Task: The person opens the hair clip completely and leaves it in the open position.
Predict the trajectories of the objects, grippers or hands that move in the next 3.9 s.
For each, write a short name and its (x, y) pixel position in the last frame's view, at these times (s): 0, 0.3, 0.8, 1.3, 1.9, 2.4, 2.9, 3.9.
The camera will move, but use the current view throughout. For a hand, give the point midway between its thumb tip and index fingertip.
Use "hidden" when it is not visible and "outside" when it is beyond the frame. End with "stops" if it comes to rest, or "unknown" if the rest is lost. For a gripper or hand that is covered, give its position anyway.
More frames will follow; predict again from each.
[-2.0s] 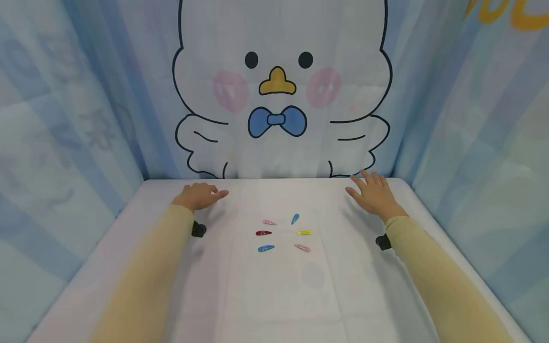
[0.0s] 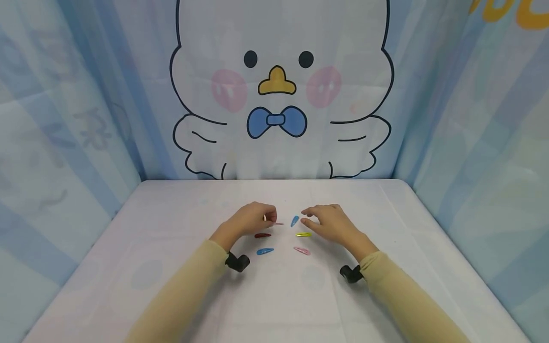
pink snap hair clip: (277, 224) (284, 225) (290, 223) (291, 213) (293, 208) (296, 204) (295, 203) (270, 212)
left hand: (275, 223) (280, 225) (292, 223) (288, 214) (290, 208) (291, 207) (289, 205) (266, 211)

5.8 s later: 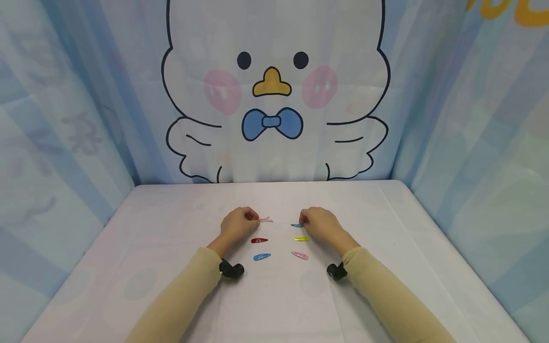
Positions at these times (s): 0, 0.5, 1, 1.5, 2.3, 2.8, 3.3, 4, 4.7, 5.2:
left hand: (260, 220) (261, 222) (268, 216) (286, 230) (295, 232) (291, 232) stops
right hand: (305, 224) (306, 227) (304, 230) (304, 230) (305, 237) (308, 235) (311, 236) (312, 239) (313, 241) (310, 235)

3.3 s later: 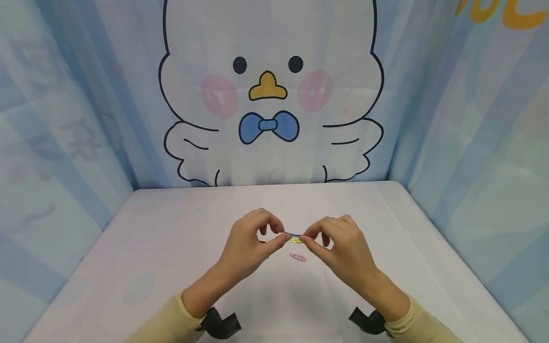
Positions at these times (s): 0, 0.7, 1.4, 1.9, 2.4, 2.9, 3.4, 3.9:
blue snap hair clip: (293, 234) (294, 237) (294, 235) (291, 231) (290, 227) (295, 219) stops
left hand: (287, 234) (287, 236) (286, 235) (283, 234) (277, 233) (267, 237) (259, 242) (258, 245)
right hand: (306, 237) (308, 240) (309, 242) (306, 236) (305, 231) (308, 222) stops

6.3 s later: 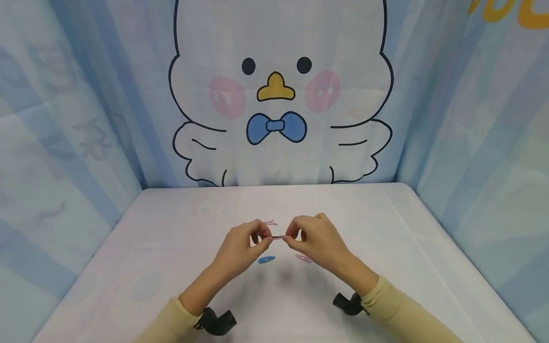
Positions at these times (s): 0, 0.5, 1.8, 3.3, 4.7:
red snap hair clip: (276, 236) (277, 234) (280, 224) (278, 224) (271, 238)
left hand: (272, 239) (272, 236) (274, 228) (270, 227) (267, 238)
right hand: (288, 238) (289, 236) (296, 232) (296, 229) (306, 241)

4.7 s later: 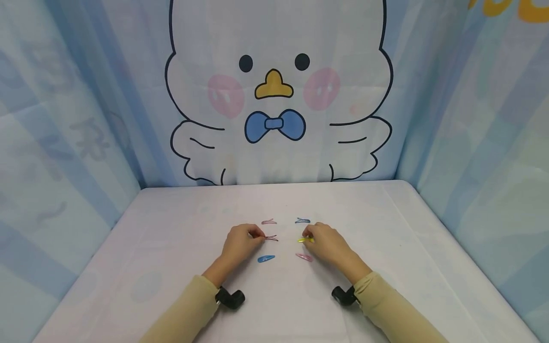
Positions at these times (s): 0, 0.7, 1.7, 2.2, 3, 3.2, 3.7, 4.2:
yellow snap hair clip: (305, 240) (307, 243) (298, 242) (299, 242) (296, 238) (295, 239) (297, 234) (296, 231)
left hand: (266, 237) (265, 239) (293, 237) (297, 243) (292, 240) (291, 241) (293, 246) (285, 250)

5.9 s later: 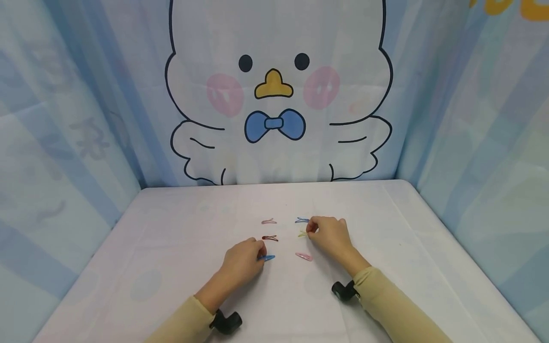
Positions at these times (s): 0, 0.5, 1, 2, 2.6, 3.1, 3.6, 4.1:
blue snap hair clip: (268, 257) (268, 257) (273, 249) (278, 240) (278, 238) (278, 234) (278, 235) (270, 256)
left hand: (265, 258) (264, 259) (271, 250) (274, 240) (272, 238) (275, 235) (272, 238) (266, 255)
right hand: (311, 232) (311, 230) (300, 233) (290, 243) (289, 242) (291, 241) (293, 241) (299, 251)

